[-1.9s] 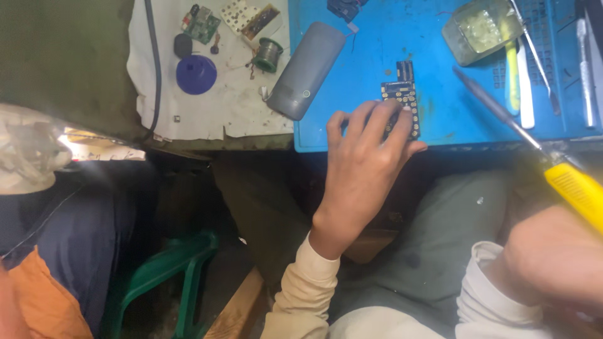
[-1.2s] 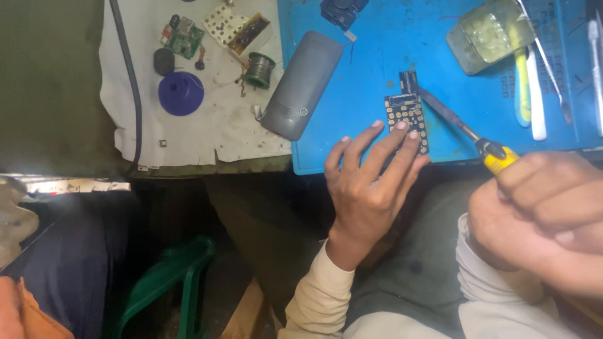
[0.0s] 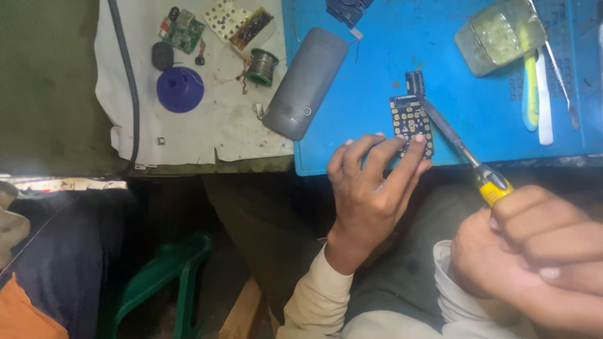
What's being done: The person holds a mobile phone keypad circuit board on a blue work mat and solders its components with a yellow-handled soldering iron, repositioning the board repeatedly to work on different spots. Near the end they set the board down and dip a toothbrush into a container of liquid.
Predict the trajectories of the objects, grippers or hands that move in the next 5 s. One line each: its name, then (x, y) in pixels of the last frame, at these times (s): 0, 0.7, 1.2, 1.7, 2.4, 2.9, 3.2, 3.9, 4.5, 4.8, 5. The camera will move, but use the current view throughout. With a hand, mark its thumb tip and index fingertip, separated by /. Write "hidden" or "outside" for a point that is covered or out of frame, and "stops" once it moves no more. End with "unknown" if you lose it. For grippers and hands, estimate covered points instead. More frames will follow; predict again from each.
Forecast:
yellow-handled soldering iron: (496, 191) (490, 184) (488, 188) (484, 173) (489, 181) (482, 185) (481, 179) (481, 173) (471, 164) (475, 168) (474, 175)
left hand: (426, 165)/(420, 139) (422, 163)/(416, 151) (423, 162)/(413, 152) (421, 163)/(414, 151) (424, 164)/(416, 154) (424, 162)/(416, 152) (419, 164)/(415, 151) (415, 163)/(415, 150) (414, 162)/(413, 148) stops
right hand: (483, 216)/(530, 264) (538, 266)/(547, 264) (561, 286)/(532, 255) (571, 291)/(538, 258) (585, 280)/(545, 252) (575, 296)/(533, 259) (577, 300)/(532, 255) (590, 285)/(537, 242) (581, 276)/(523, 229) (589, 275)/(525, 233) (578, 279)/(522, 231)

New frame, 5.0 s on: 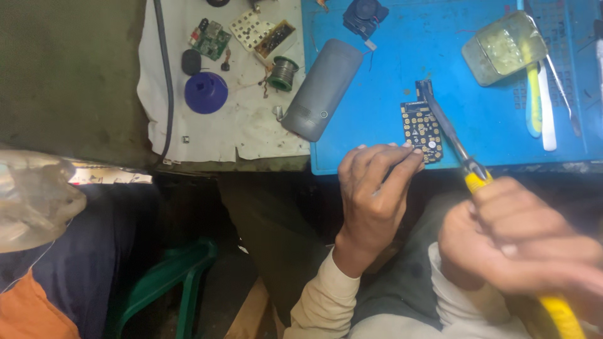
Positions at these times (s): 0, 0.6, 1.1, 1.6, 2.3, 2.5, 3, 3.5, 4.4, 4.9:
yellow-handled soldering iron: (479, 182) (482, 187) (476, 179) (470, 176) (482, 170) (483, 176) (483, 171) (486, 189) (483, 196) (467, 182)
left hand: (417, 166)/(420, 152) (418, 167)/(421, 154) (418, 169)/(420, 155) (420, 168)/(420, 154) (419, 168)/(420, 154) (421, 167)/(421, 154) (421, 171)/(422, 157) (421, 172)/(421, 157) (424, 176)/(424, 162) (423, 177)/(423, 163)
right hand: (583, 283)/(527, 237) (586, 285)/(533, 241) (585, 280)/(532, 237) (586, 287)/(528, 239) outside/(537, 232) (598, 271)/(538, 237) (599, 261)/(534, 227) (572, 302)/(533, 252) (566, 301)/(530, 255) (560, 308)/(516, 257)

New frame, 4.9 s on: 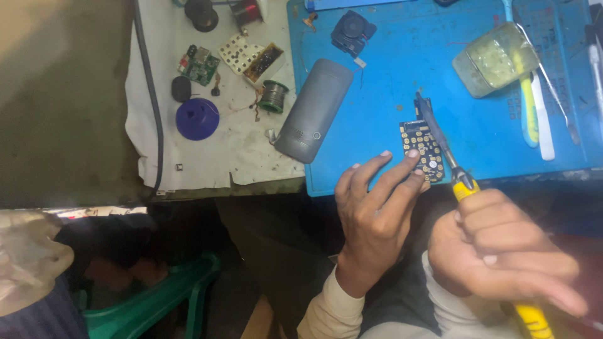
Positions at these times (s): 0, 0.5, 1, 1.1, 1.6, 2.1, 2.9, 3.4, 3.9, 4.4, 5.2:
yellow-handled soldering iron: (466, 190) (482, 210) (473, 195) (486, 219) (472, 194) (473, 190) (475, 199) (472, 190) (473, 192) (471, 197) (465, 187)
right hand: (571, 319)/(521, 266) (587, 322)/(540, 276) (572, 296)/(531, 259) (579, 304)/(537, 274) (572, 308)/(530, 263) (589, 298)/(535, 255) (572, 312)/(526, 259) (570, 296)/(522, 251) (567, 308)/(518, 257) (565, 307)/(521, 257) (556, 291)/(509, 245)

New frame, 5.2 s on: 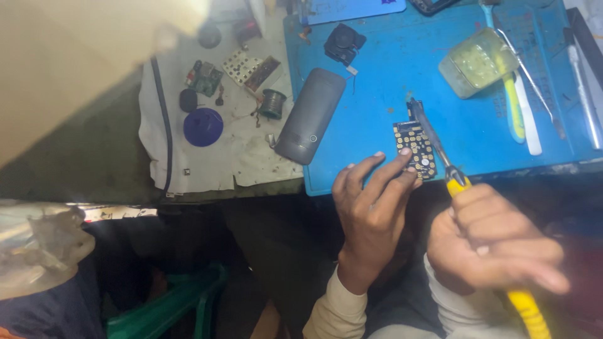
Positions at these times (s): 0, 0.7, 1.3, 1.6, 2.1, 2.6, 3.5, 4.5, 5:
black keypad circuit board: (414, 141) (386, 128) (362, 134) (363, 136) (369, 135) (376, 134) (383, 136) (381, 131) (377, 134)
yellow-handled soldering iron: (459, 186) (454, 159) (447, 145) (442, 123) (445, 116) stops
blue and yellow toothbrush: (507, 79) (507, 79) (507, 79) (507, 79) (509, 64) (448, 178) (432, 178) (433, 170) (426, 163)
left hand: (414, 184)/(412, 174) (382, 168)/(383, 150) (359, 167)/(350, 149) (354, 166)/(335, 151) (374, 160)/(350, 137) (382, 164)/(373, 141) (398, 165)/(389, 145) (397, 160)/(386, 144) (391, 163)/(380, 147)
right hand: (554, 286)/(507, 243) (461, 186)/(486, 173) (433, 266)/(439, 237) (459, 165)/(470, 151) (511, 100)/(526, 100) (473, 218)/(480, 198) (447, 209)/(437, 169) (453, 207)/(452, 173) (428, 196)/(425, 158)

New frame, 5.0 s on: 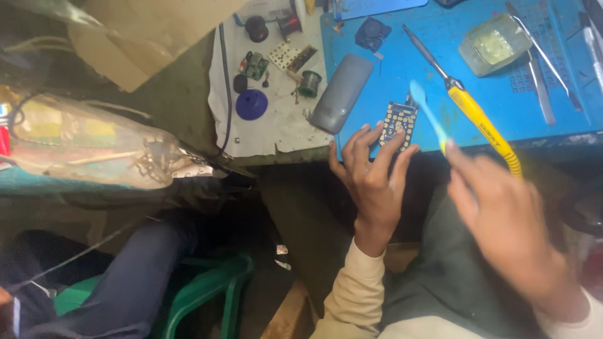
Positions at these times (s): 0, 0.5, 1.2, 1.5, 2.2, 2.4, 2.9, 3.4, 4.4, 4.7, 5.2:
yellow-handled soldering iron: (461, 97) (461, 97) (461, 97) (461, 97) (461, 97) (461, 97) (503, 97) outside (594, 51) (578, 55) outside
blue and yellow toothbrush: (445, 145) (444, 145) (461, 153) (453, 148) (575, 35) stops
left hand: (413, 150)/(402, 134) (405, 153)/(392, 143) (404, 155)/(393, 148) (406, 155)/(393, 147) (406, 148)/(391, 141) (410, 149)/(391, 137) (412, 150)/(394, 139) (411, 153)/(393, 140) (406, 155)/(386, 143) (404, 156)/(383, 144) (403, 158)/(386, 147)
right hand: (447, 179)/(445, 143) (453, 184)/(441, 147) (470, 201)/(467, 165) (457, 186)/(454, 149) (480, 188)/(485, 168) (496, 181)/(490, 152) outside outside (602, 54)/(600, 57) (581, 47)/(579, 65) outside

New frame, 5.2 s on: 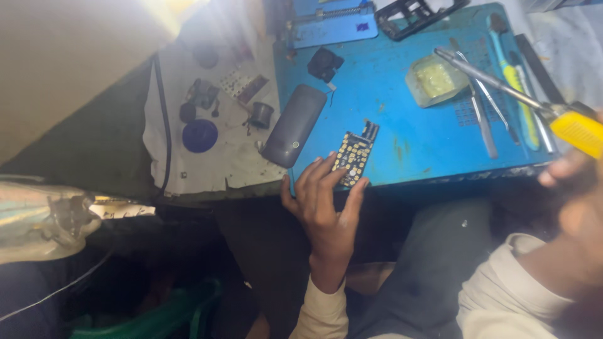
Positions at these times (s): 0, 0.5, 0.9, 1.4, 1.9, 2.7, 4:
black keypad circuit board: (354, 155) (367, 162) (373, 161) (368, 160) (358, 159) (356, 154) (368, 154)
yellow-handled soldering iron: (573, 128) (514, 195) (523, 195) (503, 208) (415, 199) (417, 192) (425, 197)
left hand: (363, 183)/(346, 173) (383, 193)/(363, 178) (384, 196)/(361, 177) (386, 196)/(365, 177) (368, 192)/(356, 173) (366, 186)/(352, 171) (386, 187)/(371, 171)
right hand: (593, 153)/(571, 149) (581, 225)/(542, 213) (570, 219)/(535, 207) (503, 214)/(481, 205) (460, 207)/(449, 203) (441, 199)/(433, 195) (454, 203)/(454, 204)

